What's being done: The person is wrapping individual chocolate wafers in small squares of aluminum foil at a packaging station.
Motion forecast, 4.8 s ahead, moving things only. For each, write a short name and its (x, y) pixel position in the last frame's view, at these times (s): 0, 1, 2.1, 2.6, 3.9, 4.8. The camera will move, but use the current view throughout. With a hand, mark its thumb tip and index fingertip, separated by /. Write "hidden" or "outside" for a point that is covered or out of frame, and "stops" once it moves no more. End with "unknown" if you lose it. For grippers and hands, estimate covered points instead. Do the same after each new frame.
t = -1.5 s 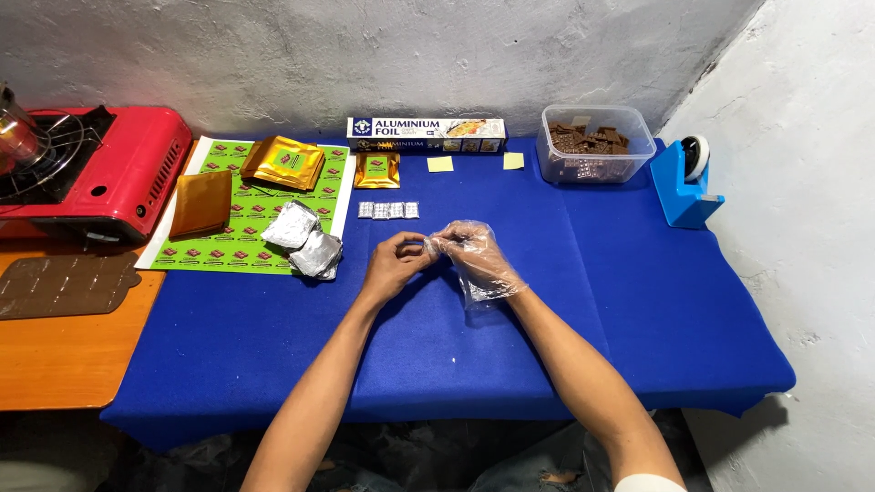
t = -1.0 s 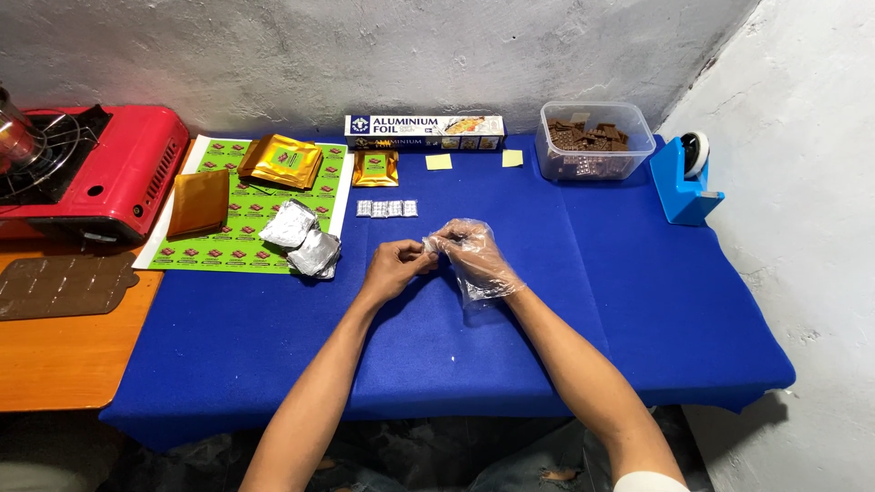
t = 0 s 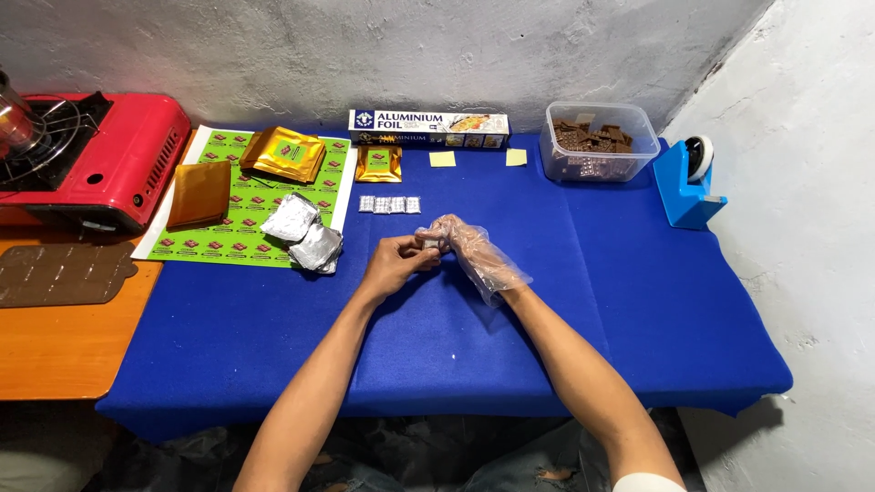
left hand: (442, 251)/(437, 248) (440, 242)/(436, 243) (427, 232)/(422, 230) (426, 234)/(420, 217) (425, 231)/(426, 227) (418, 236)/(400, 209)
right hand: (427, 223)/(416, 239) (429, 205)/(402, 238) (417, 243)/(418, 233) stops

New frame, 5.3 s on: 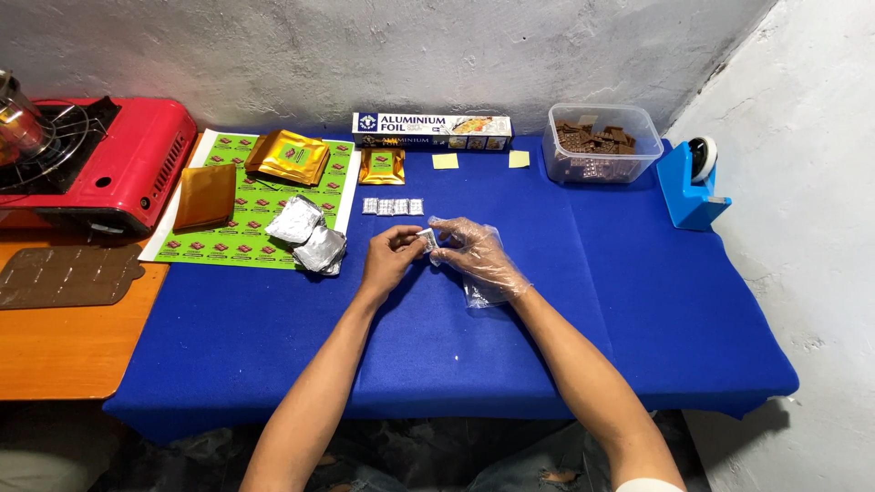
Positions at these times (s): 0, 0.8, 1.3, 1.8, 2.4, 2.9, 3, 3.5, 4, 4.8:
small foil-wrapped chocolate wafer: (428, 241) (442, 230) (434, 208) stops
small aluminum foil square: (320, 250) (320, 250) (320, 250) (320, 250) (320, 250) (320, 250) (320, 250) (320, 251) (308, 249) (436, 257)
left hand: (427, 240)/(419, 228) (406, 232)/(394, 232) (413, 238)/(403, 254) (415, 239)/(405, 254) (415, 239)/(404, 255) (362, 221)/(352, 232) (330, 235)/(323, 236) (310, 265)/(283, 257) (298, 267)/(269, 256) (426, 244)/(409, 224)
right hand: (429, 254)/(428, 222) (440, 246)/(443, 218) (439, 220)/(441, 196) (437, 218)/(440, 195) (437, 221)/(444, 191) (461, 239)/(467, 212) (460, 239)/(466, 213) (461, 240)/(466, 215) (462, 240)/(465, 216) (446, 252)/(443, 254)

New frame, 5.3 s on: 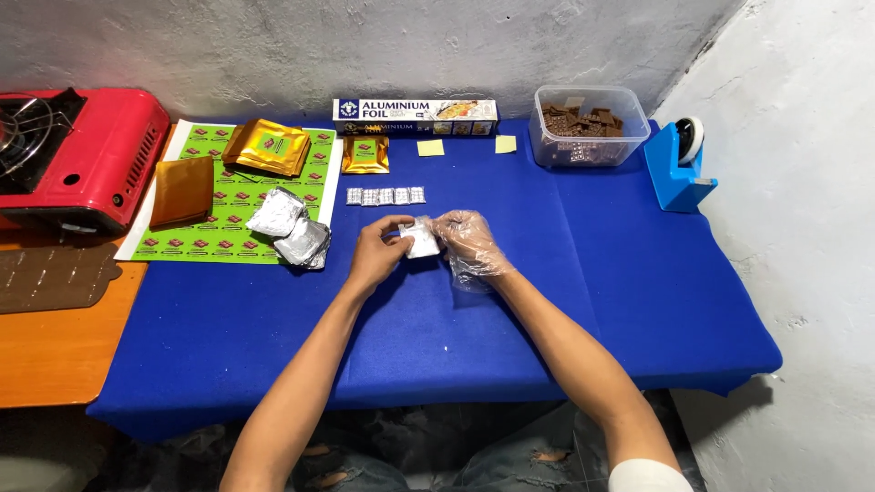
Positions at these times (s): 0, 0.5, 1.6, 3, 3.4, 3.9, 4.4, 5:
brown chocolate wafer piece: hidden hidden hidden (428, 212) (423, 227) (422, 230) stops
left hand: (413, 241)/(413, 219) (418, 246)/(421, 224) (418, 246)/(418, 225) (426, 239)/(417, 216) (419, 235)/(414, 213) (416, 234)/(397, 200) (415, 236)/(401, 206) (414, 235)/(400, 207)
right hand: (425, 223)/(430, 228) (434, 221)/(437, 227) (585, 116)/(591, 126) (436, 208)/(435, 197) (429, 230)/(432, 222) (428, 233)/(430, 226) stops

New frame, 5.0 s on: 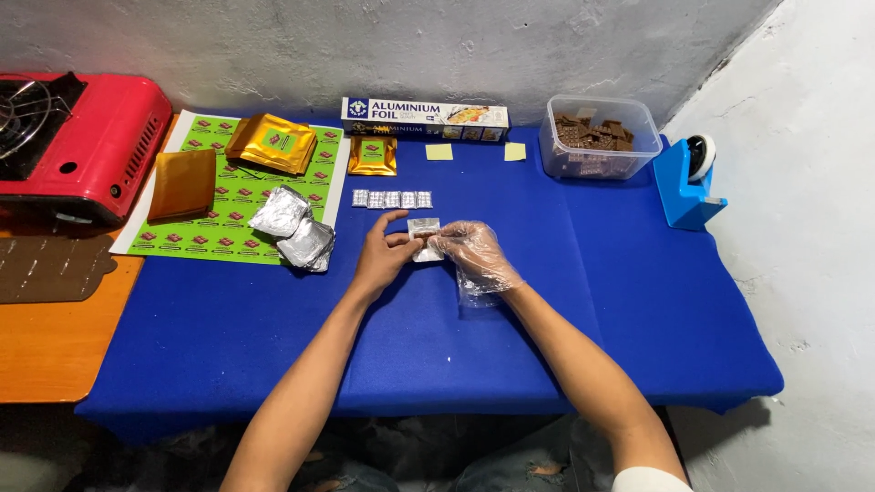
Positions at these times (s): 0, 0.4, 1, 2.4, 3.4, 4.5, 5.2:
left hand: (420, 243)/(406, 212) (419, 244)/(406, 213) (420, 246)/(406, 213) (421, 247)/(407, 213) (421, 247)/(407, 213) (424, 242)/(420, 237) (422, 241)/(419, 236)

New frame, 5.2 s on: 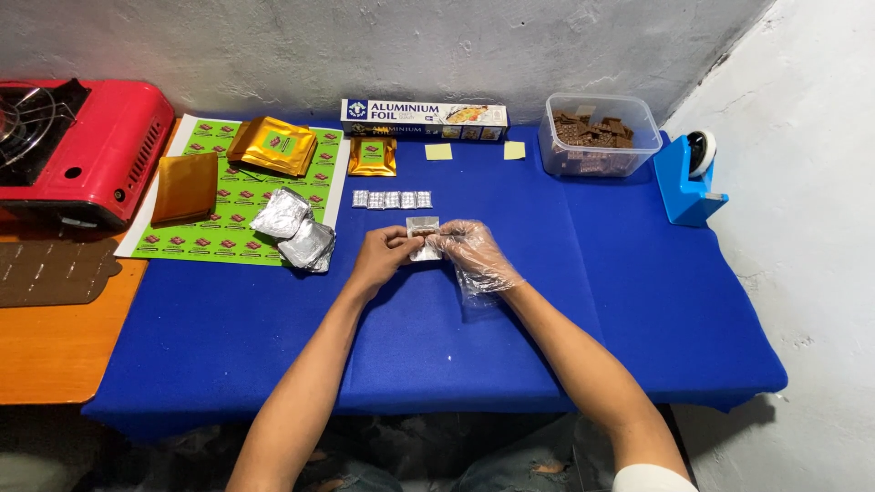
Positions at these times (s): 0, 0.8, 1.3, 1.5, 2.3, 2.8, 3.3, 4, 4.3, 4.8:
small aluminum foil square: (424, 238) (424, 238) (424, 237) (424, 239) (425, 243) (427, 246) (431, 259) (428, 256) (424, 247) (422, 247)
brown chocolate wafer piece: (424, 238) (424, 238) (424, 237) (424, 237) (424, 238) (427, 242) (434, 255) (432, 258) (428, 247) (425, 248)
left hand: (421, 240)/(418, 236) (422, 243)/(418, 238) (422, 239)/(419, 231) (422, 239)/(419, 229) (421, 239)/(419, 228) (420, 242)/(421, 228) (425, 253)/(428, 240) (425, 254)/(416, 227) (422, 248)/(408, 221) (421, 248)/(407, 222)
right hand: (429, 239)/(430, 238) (427, 237)/(425, 235) (431, 236)/(429, 230) (424, 234)/(423, 225) (426, 232)/(427, 220) (434, 236)/(431, 223) (439, 234)/(433, 235) (441, 248)/(436, 254) (435, 242)/(431, 248) (437, 249)/(433, 254)

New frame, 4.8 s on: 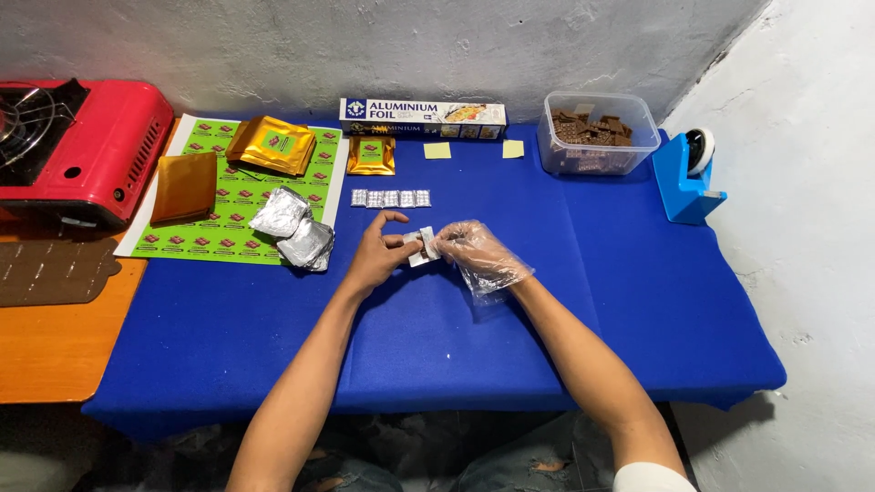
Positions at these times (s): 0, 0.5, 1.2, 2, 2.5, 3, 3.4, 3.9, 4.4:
right hand: (436, 248)/(432, 253) (433, 249)/(428, 250) (429, 250)/(422, 253) (421, 258)/(420, 260) (421, 258)/(421, 261) (424, 265)/(425, 264) (420, 260)/(419, 264) stops

